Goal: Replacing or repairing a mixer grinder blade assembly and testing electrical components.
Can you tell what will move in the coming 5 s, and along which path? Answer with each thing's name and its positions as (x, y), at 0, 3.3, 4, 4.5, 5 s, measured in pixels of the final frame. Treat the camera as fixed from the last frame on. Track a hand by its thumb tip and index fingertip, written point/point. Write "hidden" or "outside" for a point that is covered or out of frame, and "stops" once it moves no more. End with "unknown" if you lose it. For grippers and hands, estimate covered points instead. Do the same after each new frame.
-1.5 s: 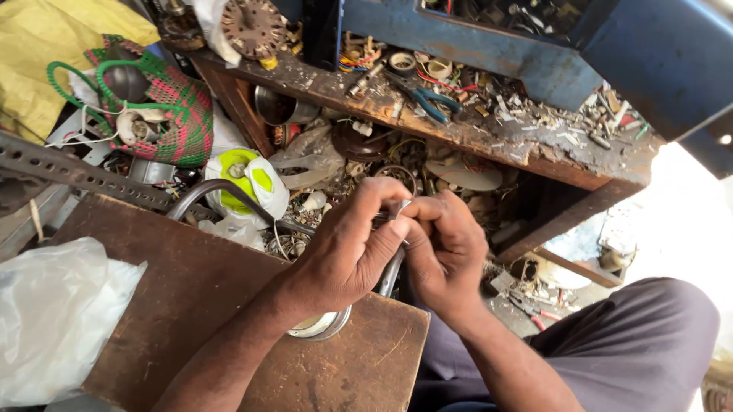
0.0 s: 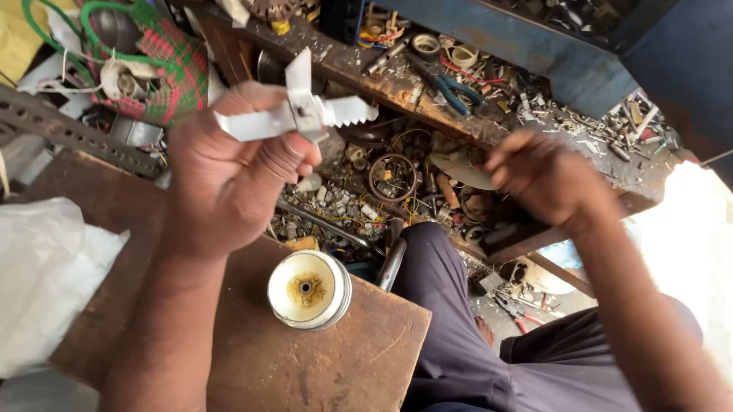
metal mixer blade assembly: (305, 112) (278, 130) (246, 135) (255, 139) (258, 140)
left hand: (302, 143)/(305, 115) (277, 151)/(299, 139) (248, 160)/(263, 144) (257, 157)/(265, 145) (262, 157)/(269, 142)

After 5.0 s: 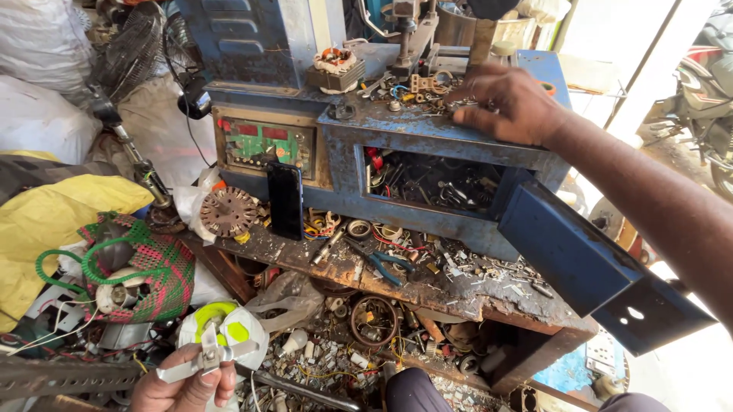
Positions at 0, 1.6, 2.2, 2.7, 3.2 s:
metal mixer blade assembly: (210, 357) (140, 389) (140, 357) (112, 348) (103, 357)
left hand: (212, 374)/(220, 356) (137, 408)/(164, 391) (139, 382)/(166, 369) (109, 376)/(139, 351) (111, 389)/(141, 359)
right hand: (463, 112)/(453, 98) (409, 399)/(385, 351) outside outside/(350, 409) outside

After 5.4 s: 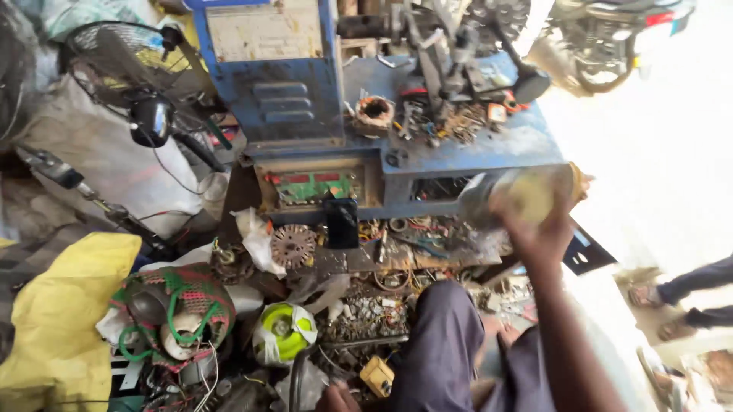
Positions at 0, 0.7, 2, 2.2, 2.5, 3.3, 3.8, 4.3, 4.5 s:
metal mixer blade assembly: hidden (268, 381) (399, 344) (394, 330) (379, 318) (344, 350) (349, 345) stops
steel mixer jar with cream base: (515, 199) (543, 139) stops
right hand: (494, 198)/(535, 176) (449, 228)/(443, 209) (419, 362)/(414, 349) (415, 353)/(408, 334) (405, 333)/(399, 321) (469, 150)/(473, 143) (432, 159)/(415, 148) (450, 143)/(445, 133) (440, 147)/(437, 145)

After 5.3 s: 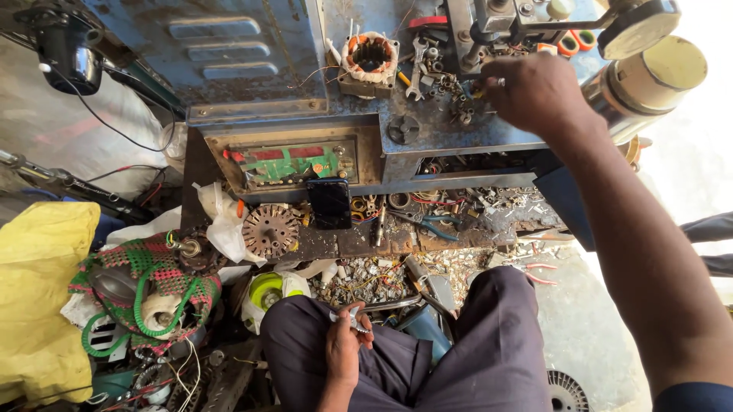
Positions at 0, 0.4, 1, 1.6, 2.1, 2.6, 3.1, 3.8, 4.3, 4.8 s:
right hand: (485, 85)/(483, 75) (515, 49)/(513, 37) (512, 98)/(511, 92) (532, 66)/(533, 69) (506, 106)/(506, 105) (504, 63)/(489, 58) (526, 81)/(490, 59) (475, 67)/(469, 65) (451, 106)/(465, 90) (467, 97)/(472, 96)

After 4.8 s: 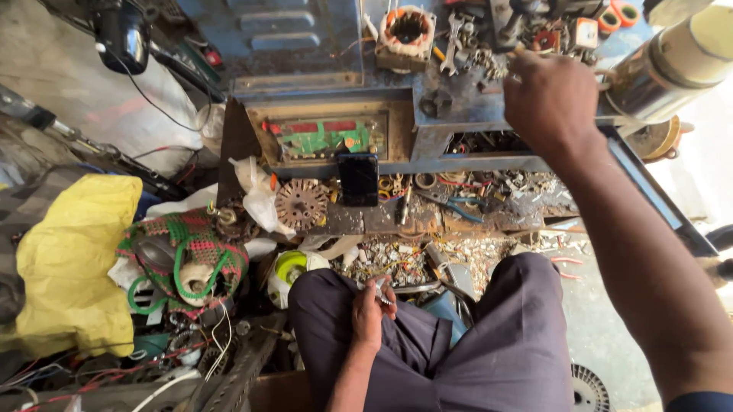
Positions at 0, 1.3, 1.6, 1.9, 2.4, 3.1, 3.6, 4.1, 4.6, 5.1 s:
metal mixer blade assembly: (379, 293) (443, 377) (454, 397) (461, 391) (484, 411) outside (419, 391) (337, 350) (317, 358) (347, 342)
copper-wound motor stator: (405, 37) (405, 37) (405, 37) (405, 37) (405, 37) (405, 37) (405, 37) (405, 37) (424, 37) (504, 92)
left hand: (370, 282)/(388, 278) (448, 390)/(454, 368) (466, 403)/(471, 374) outside/(484, 376) outside/(496, 401) outside (411, 385)/(411, 372) (323, 358)/(344, 346) (305, 366)/(318, 361) (339, 350)/(349, 341)
right hand: (509, 78)/(514, 78) (452, 400)/(452, 387) outside/(464, 398) (467, 390)/(459, 374) (479, 389)/(473, 376) outside/(483, 406) (435, 409)/(435, 398) (409, 101)/(412, 61) (437, 76)/(438, 46) (510, 132)/(519, 103)

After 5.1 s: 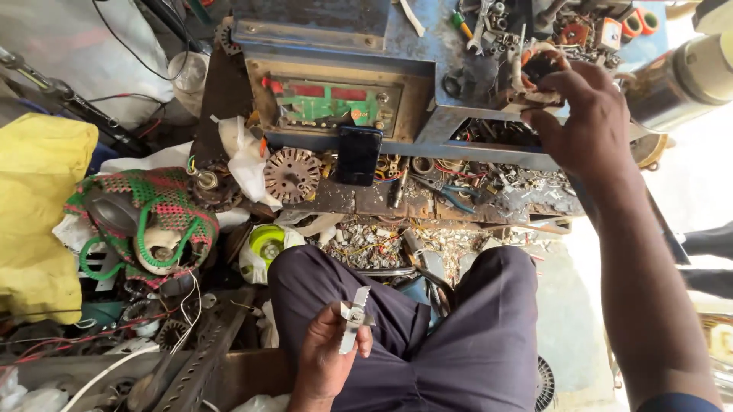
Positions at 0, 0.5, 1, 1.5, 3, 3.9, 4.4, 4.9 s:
metal mixer blade assembly: (354, 318) (399, 276) (443, 289) (391, 324) (454, 240) (466, 240) (447, 241) (443, 240)
copper-wound motor stator: (536, 76) (527, 80) (527, 80) (527, 80) (527, 80) (527, 80) (525, 66) outside
left hand: (345, 325)/(355, 317) (390, 284)/(399, 278) (439, 296)/(433, 284) (401, 323)/(414, 304) (476, 171)/(478, 167) (582, 368)/(523, 344) (510, 108)/(513, 68) (417, 40)/(415, 9)
right hand: (535, 117)/(549, 88) (457, 272)/(460, 249) (451, 298)/(453, 290) (407, 323)/(408, 320) (458, 243)/(456, 242) (476, 238)/(467, 236) (454, 243)/(454, 244) (450, 242)/(448, 242)

